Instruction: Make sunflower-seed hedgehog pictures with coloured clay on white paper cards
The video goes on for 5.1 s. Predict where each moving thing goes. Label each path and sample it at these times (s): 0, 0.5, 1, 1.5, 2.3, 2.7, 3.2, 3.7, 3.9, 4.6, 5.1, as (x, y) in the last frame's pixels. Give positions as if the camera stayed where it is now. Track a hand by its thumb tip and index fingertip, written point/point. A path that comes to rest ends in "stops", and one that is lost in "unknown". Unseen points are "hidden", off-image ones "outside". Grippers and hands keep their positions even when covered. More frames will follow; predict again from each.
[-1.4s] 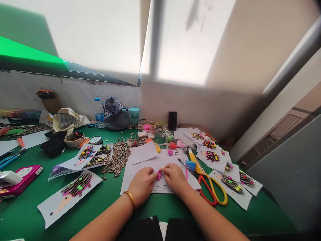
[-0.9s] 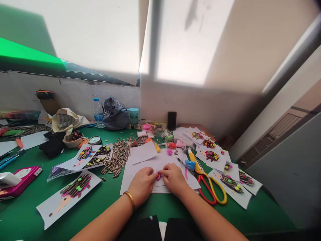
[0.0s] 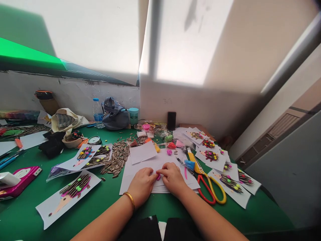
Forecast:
left hand: (153, 180)/(158, 177) (154, 179)/(158, 177) (154, 179)/(159, 177) (153, 179)/(159, 177) (152, 179)/(158, 176) (152, 179)/(158, 177) (152, 180)/(158, 177) (151, 177)/(158, 172) (152, 177)/(159, 172) (152, 176)/(157, 170) (151, 176)/(156, 169)

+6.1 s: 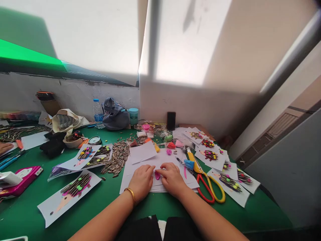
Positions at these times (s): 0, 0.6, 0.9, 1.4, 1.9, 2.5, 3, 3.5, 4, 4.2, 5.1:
left hand: (150, 175)/(155, 167) (150, 176)/(156, 168) (150, 176)/(155, 167) (147, 174)/(155, 167) (148, 174)/(155, 167) (149, 175)/(156, 172) stops
right hand: (164, 177)/(155, 172) (163, 178)/(154, 176) (164, 178)/(154, 175) (165, 177)/(155, 175) (167, 176)/(157, 173) (167, 176)/(157, 174) (167, 176)/(157, 172) (167, 177)/(157, 175) (166, 180)/(157, 180) (167, 180)/(157, 180) (164, 184)/(155, 182)

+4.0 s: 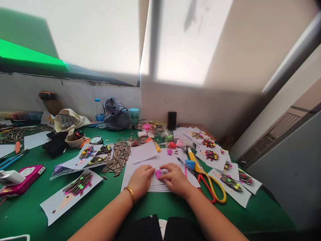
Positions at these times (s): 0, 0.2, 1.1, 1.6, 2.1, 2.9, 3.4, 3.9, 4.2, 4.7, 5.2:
left hand: (151, 174)/(157, 172) (151, 174)/(157, 171) (151, 174)/(156, 172) (151, 174)/(156, 173) (151, 174)/(156, 173) (152, 188)/(158, 181) (152, 190)/(158, 181) (153, 190)/(160, 179) (153, 190)/(159, 178) (153, 190)/(159, 179) (153, 190)/(157, 183)
right hand: (167, 180)/(157, 180) (167, 179)/(158, 179) (165, 183)/(156, 182) (166, 182)/(157, 181) (167, 179)/(156, 176) (170, 183)/(159, 179) (171, 181)/(160, 175) (168, 182)/(157, 176) (165, 183)/(156, 176) (163, 182)/(155, 176) (160, 182)/(153, 177)

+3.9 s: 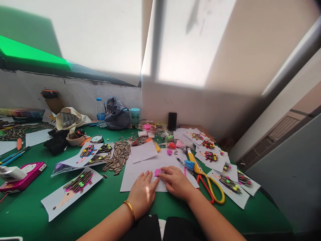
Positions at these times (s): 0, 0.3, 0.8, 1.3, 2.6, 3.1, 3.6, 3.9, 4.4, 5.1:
right hand: (167, 182)/(157, 175) (164, 182)/(156, 176) (162, 182)/(155, 176) (159, 182)/(152, 176) (161, 179)/(155, 176) (160, 180)/(154, 174) (160, 178)/(154, 172) (160, 179)/(155, 173) (161, 178)/(155, 171) (163, 177)/(157, 174)

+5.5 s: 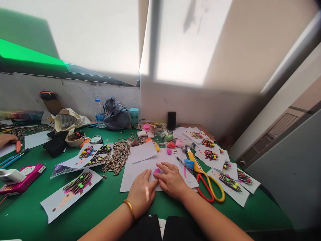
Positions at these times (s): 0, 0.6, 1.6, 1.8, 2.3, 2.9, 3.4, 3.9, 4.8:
left hand: (151, 188)/(158, 180) (151, 188)/(156, 182) (150, 179)/(155, 170) (152, 178)/(155, 166) (152, 179)/(154, 166) (152, 180)/(154, 166) stops
right hand: (160, 180)/(154, 176) (158, 180)/(152, 175) (167, 174)/(159, 169) (165, 180)/(157, 175) (166, 179)/(158, 176) (162, 183)/(156, 178) (159, 184)/(153, 178) (158, 182)/(152, 177) (160, 177)/(154, 171)

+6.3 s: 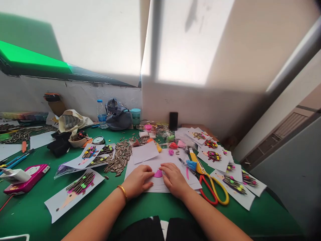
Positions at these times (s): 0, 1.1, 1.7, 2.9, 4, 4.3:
left hand: (152, 184)/(156, 176) (151, 182)/(158, 172) (149, 180)/(156, 169) stops
right hand: (164, 175)/(158, 170) (164, 174)/(159, 167) (162, 178)/(155, 172) (164, 179)/(157, 175) (165, 182)/(158, 178) (163, 184)/(157, 180)

